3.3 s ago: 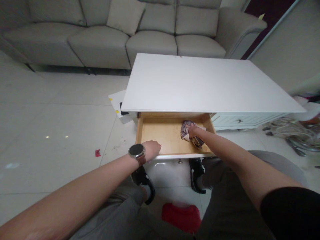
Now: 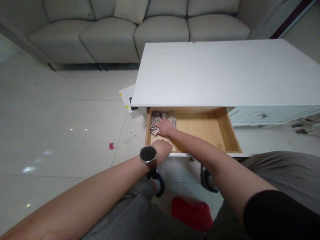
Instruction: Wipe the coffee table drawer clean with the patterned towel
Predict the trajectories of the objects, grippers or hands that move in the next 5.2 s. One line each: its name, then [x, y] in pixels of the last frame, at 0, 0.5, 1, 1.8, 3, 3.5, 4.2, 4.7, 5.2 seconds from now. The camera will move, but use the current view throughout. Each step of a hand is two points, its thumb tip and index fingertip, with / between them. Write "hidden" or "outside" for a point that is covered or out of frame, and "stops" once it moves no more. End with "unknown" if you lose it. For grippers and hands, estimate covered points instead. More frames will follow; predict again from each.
patterned towel: [163, 124] [173, 137] [210, 138] [187, 121] [162, 113] [187, 114] [176, 115] [184, 114] [221, 123]
left hand: [166, 150]/[166, 151] [163, 156]/[166, 154] [161, 155]/[163, 156] [166, 150]/[165, 152] [166, 152]/[166, 153] [161, 158]/[164, 155] [163, 156]/[165, 154] [163, 161]/[166, 156] [157, 159]/[162, 157]
right hand: [156, 134]/[154, 125] [172, 145]/[164, 138] [216, 148]/[203, 138] [187, 126]/[179, 120] [161, 118]/[156, 117] [190, 119]/[185, 121] [175, 118]/[172, 119] [185, 119]/[182, 120] [215, 129]/[217, 125]

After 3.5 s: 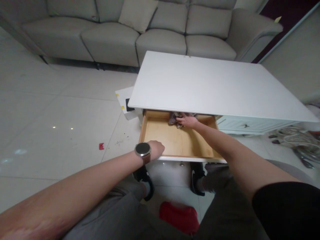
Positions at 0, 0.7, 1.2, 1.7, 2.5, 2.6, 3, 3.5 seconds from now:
patterned towel: [181, 119] [171, 118] [178, 118] [211, 129] [211, 128] [211, 128] [218, 147] [227, 155]
left hand: [153, 158]/[157, 156] [156, 156]/[158, 155] [155, 161]/[159, 156] [150, 159]/[155, 157] [160, 155]/[159, 153] [160, 155]/[160, 153] [159, 155]/[158, 154] [152, 158]/[154, 159]
right hand: [183, 123]/[178, 125] [169, 122]/[167, 123] [178, 123]/[176, 123] [206, 134]/[208, 131] unknown

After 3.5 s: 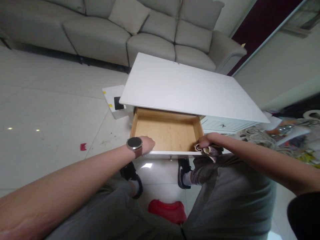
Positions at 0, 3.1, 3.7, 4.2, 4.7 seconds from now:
patterned towel: [209, 149] [139, 144] [126, 137] [137, 117] [168, 118]
right hand: [202, 150]/[203, 148] [135, 145]/[135, 145] [134, 145]/[124, 143] [139, 120]/[135, 116] [168, 123]/[164, 123]

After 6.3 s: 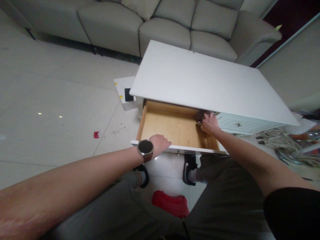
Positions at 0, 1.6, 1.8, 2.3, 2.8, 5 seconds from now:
patterned towel: [206, 119] [198, 132] [191, 130] [157, 120] [196, 124] [198, 131]
right hand: [201, 126]/[202, 121] [200, 136]/[195, 129] [187, 137]/[183, 126] [152, 129]/[149, 118] [190, 130]/[190, 121] [193, 137]/[193, 125]

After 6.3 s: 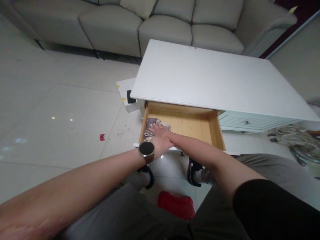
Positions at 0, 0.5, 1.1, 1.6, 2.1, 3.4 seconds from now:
patterned towel: [156, 129] [178, 131] [201, 133] stops

